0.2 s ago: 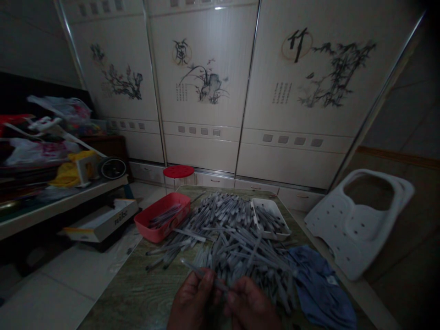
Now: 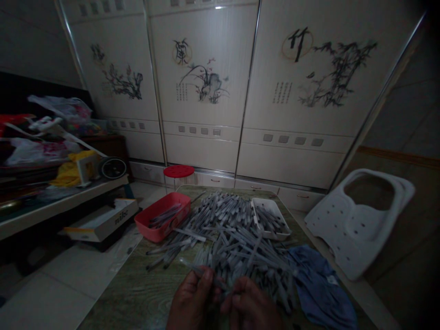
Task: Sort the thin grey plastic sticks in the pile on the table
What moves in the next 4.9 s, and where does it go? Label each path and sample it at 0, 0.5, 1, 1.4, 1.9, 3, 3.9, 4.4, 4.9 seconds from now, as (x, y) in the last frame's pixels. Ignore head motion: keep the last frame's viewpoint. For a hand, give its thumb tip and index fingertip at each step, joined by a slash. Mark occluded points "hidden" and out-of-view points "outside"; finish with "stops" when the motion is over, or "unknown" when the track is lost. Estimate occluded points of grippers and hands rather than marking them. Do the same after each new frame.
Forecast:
grey plastic pen barrel: (206, 276) (172, 264) hidden hidden hidden hidden hidden hidden hidden
grey plastic pen barrel: (190, 234) (190, 234) (190, 234) (190, 234) (188, 236) (198, 251) (201, 276) hidden hidden
left hand: (212, 269)/(213, 277) (187, 259)/(189, 268) unknown
right hand: (230, 290)/(234, 295) (259, 275)/(260, 286) unknown

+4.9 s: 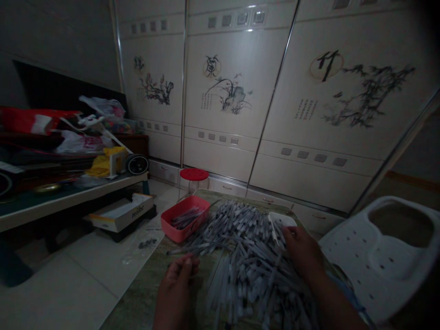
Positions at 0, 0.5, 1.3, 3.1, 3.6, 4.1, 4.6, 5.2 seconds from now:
left hand: (194, 257)/(193, 258) (193, 256)/(189, 255) (220, 266)/(222, 273) (236, 272)/(236, 282) (235, 275)/(235, 277) (234, 272)/(236, 279) (222, 266)/(223, 276) (234, 271)/(231, 266)
right hand: (286, 228)/(285, 232) (238, 243)/(240, 237) (256, 285)/(244, 306) unknown

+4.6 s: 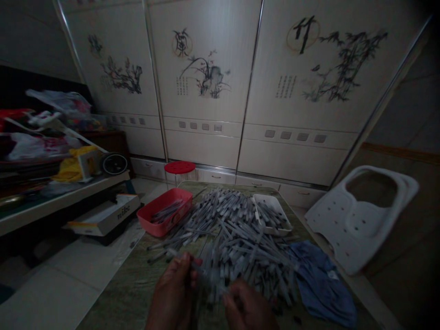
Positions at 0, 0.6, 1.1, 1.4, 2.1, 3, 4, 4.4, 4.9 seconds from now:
grey plastic pen barrel: (199, 270) (208, 268) (213, 269) (215, 270) (209, 269) (210, 269) (189, 261) hidden hidden
left hand: (195, 254)/(198, 264) (207, 258)/(208, 253) (226, 278)/(223, 256) (222, 265)/(220, 260) (216, 263)/(218, 271) (216, 263)/(217, 269) (199, 255)/(198, 259) (197, 250)/(197, 257) (197, 256)/(192, 247)
right hand: (227, 291)/(229, 304) (249, 268)/(244, 273) (242, 272)/(239, 302) (241, 269)/(236, 297) (235, 278)/(230, 290) (235, 277)/(232, 290) (255, 269)/(255, 282) (266, 245)/(261, 250) (263, 234)/(263, 232)

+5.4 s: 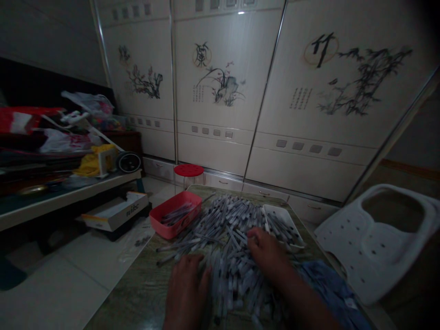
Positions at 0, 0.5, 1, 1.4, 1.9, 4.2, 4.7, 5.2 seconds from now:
grey plastic pen barrel: hidden hidden hidden (263, 286) (250, 279) (211, 280) (218, 281) (225, 281)
left hand: (206, 267)/(205, 259) (212, 273)/(212, 260) (202, 264)/(202, 252) (234, 278)/(234, 277) (231, 272)/(230, 271) (210, 258)/(205, 268) (215, 265)/(212, 256) (243, 286)/(244, 286)
right hand: (252, 240)/(248, 240) (209, 242)/(212, 234) (230, 240)/(230, 244) (258, 287)/(263, 287) (277, 276)/(268, 298) unknown

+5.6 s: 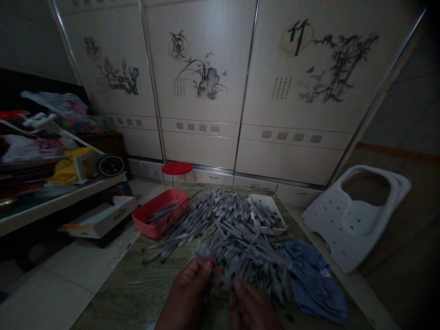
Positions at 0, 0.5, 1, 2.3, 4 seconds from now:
grey plastic pen barrel: (212, 270) (210, 271) (211, 272) (178, 248) hidden
left hand: (211, 261)/(215, 266) (209, 260)/(213, 269) (210, 259)/(214, 270) (187, 243)/(191, 250) (149, 261)/(144, 258)
right hand: (236, 275)/(228, 304) (231, 280)/(229, 294) (234, 278)/(226, 299) unknown

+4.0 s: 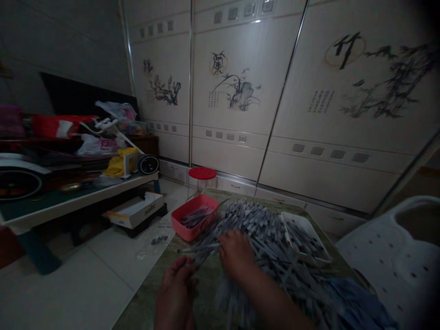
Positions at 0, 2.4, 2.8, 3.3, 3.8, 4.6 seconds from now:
left hand: (193, 264)/(187, 259) (261, 303)/(270, 285) (273, 292)/(266, 284) (266, 286)/(264, 292) (266, 287)/(264, 291) (262, 285)/(261, 289)
right hand: (223, 247)/(219, 243) (291, 307)/outside (291, 303)/outside (286, 310)/(275, 321) (287, 304)/outside (283, 309)/(275, 321)

